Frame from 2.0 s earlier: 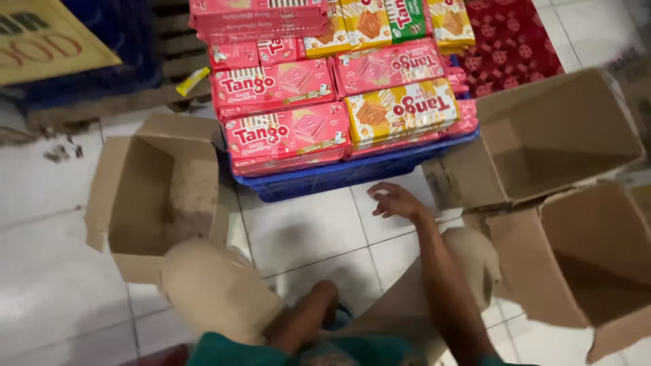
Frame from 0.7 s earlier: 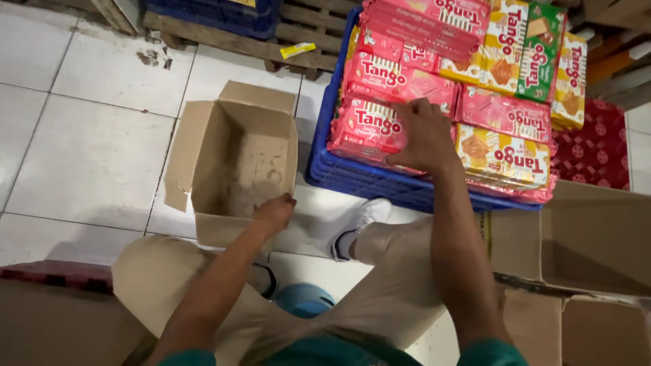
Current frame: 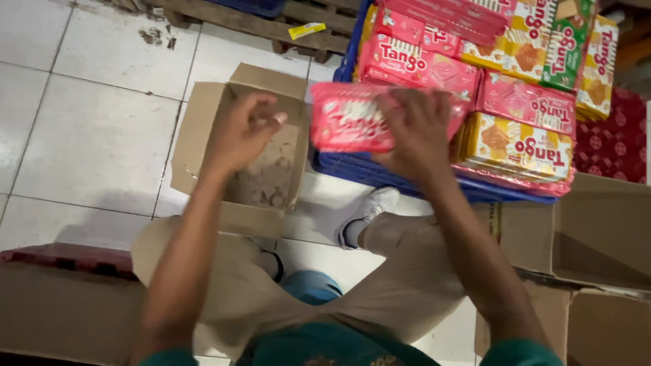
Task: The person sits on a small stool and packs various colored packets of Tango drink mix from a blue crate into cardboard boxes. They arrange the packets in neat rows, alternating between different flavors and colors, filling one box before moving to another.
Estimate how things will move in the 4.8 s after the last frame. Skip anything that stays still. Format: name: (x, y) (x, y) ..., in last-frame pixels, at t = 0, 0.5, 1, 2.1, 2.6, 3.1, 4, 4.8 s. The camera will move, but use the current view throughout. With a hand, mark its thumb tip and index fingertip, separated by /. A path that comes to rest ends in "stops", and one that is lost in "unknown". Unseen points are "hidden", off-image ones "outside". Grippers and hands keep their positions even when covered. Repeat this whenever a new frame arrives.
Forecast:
bunch of pink Tango packets: (381, 119) (294, 146) (266, 126) (269, 124) (267, 115) stops
bunch of pink Tango packets: (422, 69) (422, 69) (422, 69) (422, 69) (422, 69) (414, 66) (412, 76) (404, 96)
left hand: (282, 119)/(275, 99) (292, 165)/(296, 124) (266, 126)/(273, 109) (273, 127)/(279, 112) (276, 135)/(277, 119) (299, 158)/(304, 130) (292, 162)/(298, 139) (287, 150)/(289, 126)
right hand: (375, 141)/(376, 96) (292, 162)/(288, 160) (315, 201)/(309, 186) (313, 208)/(308, 195) (359, 110)/(357, 91) (404, 108)/(424, 49) (390, 110)/(421, 51) (398, 124)/(412, 71)

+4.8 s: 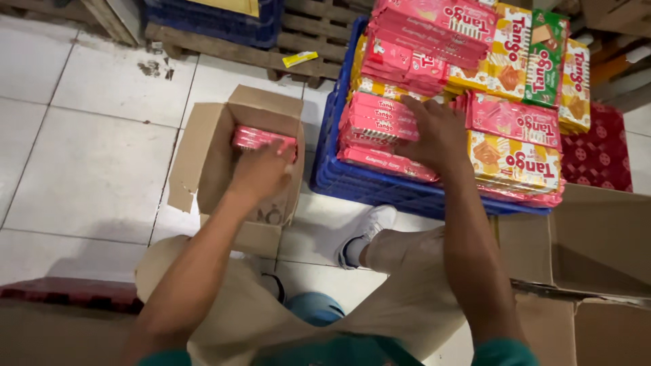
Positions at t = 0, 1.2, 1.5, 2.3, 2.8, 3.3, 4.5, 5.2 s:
bunch of pink Tango packets: (399, 122) (256, 171) (261, 165) (261, 163) stops
bunch of pink Tango packets: (389, 163) (389, 163) (389, 163) (376, 147) (384, 151) (387, 139) (250, 170) (254, 185)
left hand: (288, 176)/(289, 153) (254, 183)/(266, 164) (268, 164)/(273, 152) (272, 177)/(276, 153) (280, 180)/(290, 152) (274, 168)/(273, 149) (245, 189)/(250, 154) (256, 185)/(260, 172)
right hand: (394, 147)/(404, 98) (325, 176)/(323, 143) (324, 170)/(322, 146) (385, 167)/(383, 124) (383, 175)/(381, 134) (387, 166)/(391, 123) (329, 179)/(322, 140) (320, 175)/(315, 144)

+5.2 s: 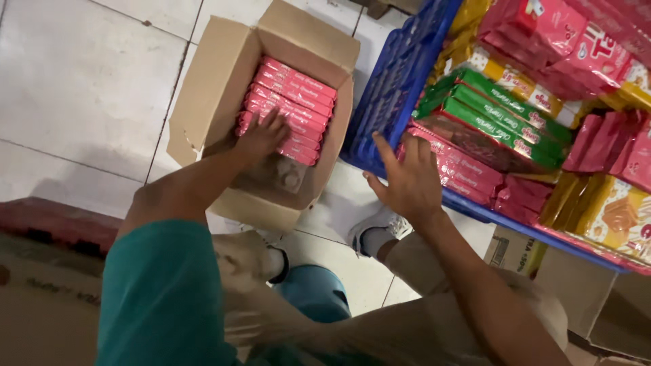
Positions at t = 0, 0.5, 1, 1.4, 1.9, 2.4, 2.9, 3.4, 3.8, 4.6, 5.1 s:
bunch of pink Tango packets: (620, 15) (620, 15) (620, 15) (620, 15) outside (649, 24) (367, 125) (281, 129) (267, 162) (269, 160) (271, 158)
left hand: (281, 141)/(289, 127) (279, 143)/(293, 115) (290, 143)/(297, 117) (308, 155)/(315, 108) (331, 157)/(334, 128) (333, 159)/(340, 128) (365, 128)/(347, 86) (291, 170)/(285, 110) (260, 182)/(294, 152) (286, 160)/(296, 149) (284, 167)/(295, 149)
right hand: (371, 174)/(377, 135) (369, 178)/(376, 136) (373, 167)/(381, 137) (483, 107)/(497, 63) (625, 41)/outside (622, 80)/outside (363, 169)/(407, 93) (381, 147)/(394, 110) (350, 146)/(367, 114) (355, 144)/(367, 114) (356, 151)/(369, 123)

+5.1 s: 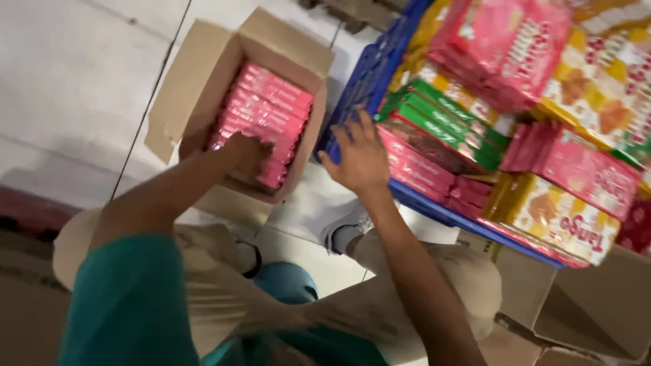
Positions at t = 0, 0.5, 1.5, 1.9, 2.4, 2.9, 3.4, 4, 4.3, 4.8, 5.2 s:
bunch of yellow Tango packets: (610, 12) (610, 12) outside (578, 65) (321, 144) (237, 101) (225, 103) (224, 108) stops
bunch of pink Tango packets: (473, 36) (473, 36) (473, 36) (473, 36) (473, 36) (473, 36) (473, 36) (473, 36) (473, 36) (497, 15) (488, 41)
left hand: (260, 169)/(271, 153) (330, 147)/(328, 128) (353, 151)/(360, 125) (349, 147)/(357, 121) (348, 179)/(309, 132) (257, 111)/(220, 72) (237, 115)/(235, 85) (358, 135)/(368, 108) (356, 143)/(365, 114) (358, 142)/(368, 111) (363, 142)/(366, 112)
right hand: (321, 153)/(332, 128) (332, 144)/(336, 130) (557, 7)/outside (540, 96)/outside (343, 137)/(352, 100) (375, 122)/(386, 101) (365, 140)/(375, 111) (418, 130)/(437, 104) (448, 77)/(459, 38) (442, 78)/(442, 71) (415, 77)/(463, 46)

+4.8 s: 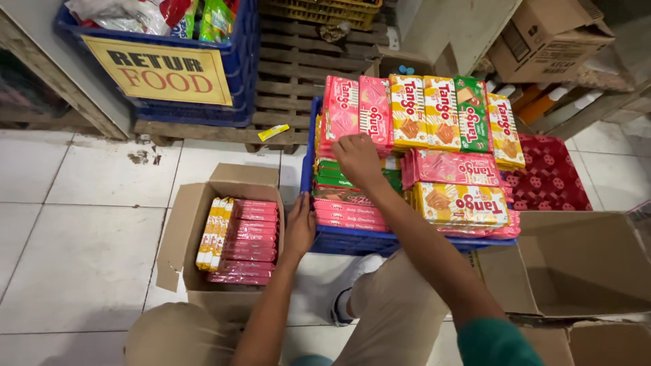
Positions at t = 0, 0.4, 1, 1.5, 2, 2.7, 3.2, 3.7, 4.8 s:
bunch of pink Tango packets: (341, 112) (335, 125) (316, 147) (243, 193) (238, 224) (231, 233) stops
bunch of pink Tango packets: (375, 112) (375, 112) (375, 112) (375, 112) (375, 112) (375, 112) (369, 109) (370, 111) (300, 152)
left hand: (311, 212)/(308, 190) (314, 211)/(308, 191) (301, 203)/(295, 194) (260, 192)/(234, 185) (248, 233)/(226, 221) (233, 230)/(228, 224) (299, 206)/(302, 197) (308, 213)/(309, 208) (277, 179)/(266, 165)
right hand: (338, 152)/(336, 148) (315, 156)/(335, 132) (327, 153)/(335, 134) (261, 227)/(262, 189) (300, 190)/(296, 172) (310, 183)/(307, 166) (355, 141)/(369, 121) (350, 150)/(360, 135) (312, 175)/(319, 142)

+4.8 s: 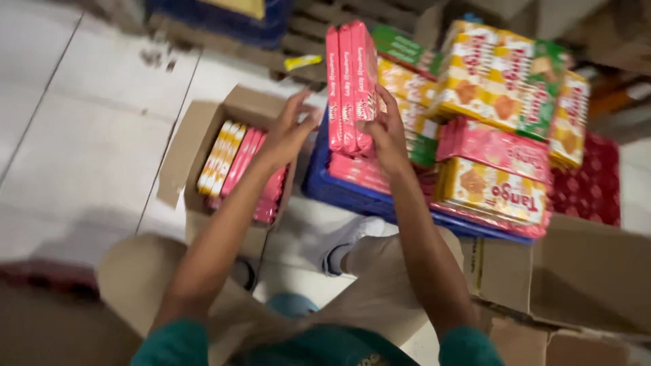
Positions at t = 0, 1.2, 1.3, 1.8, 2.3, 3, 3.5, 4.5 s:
bunch of pink Tango packets: (351, 88) (275, 165) stops
bunch of green Tango packets: (412, 145) (412, 145) (412, 145) (412, 145) (391, 133) (385, 138) (306, 138) (238, 173)
left hand: (316, 113)/(307, 92) (277, 187)/(271, 159) (279, 193)/(271, 165) (310, 143)/(313, 137) (330, 163)/(334, 145) (320, 165)/(328, 148) (306, 145)/(296, 135) (252, 162)/(198, 150)
right hand: (357, 120)/(374, 82) (326, 141)/(330, 113) (327, 144)/(330, 116) (397, 124)/(404, 100) (381, 157)/(391, 122) (379, 158)/(377, 119) (305, 149)/(317, 103) (337, 139)/(342, 114)

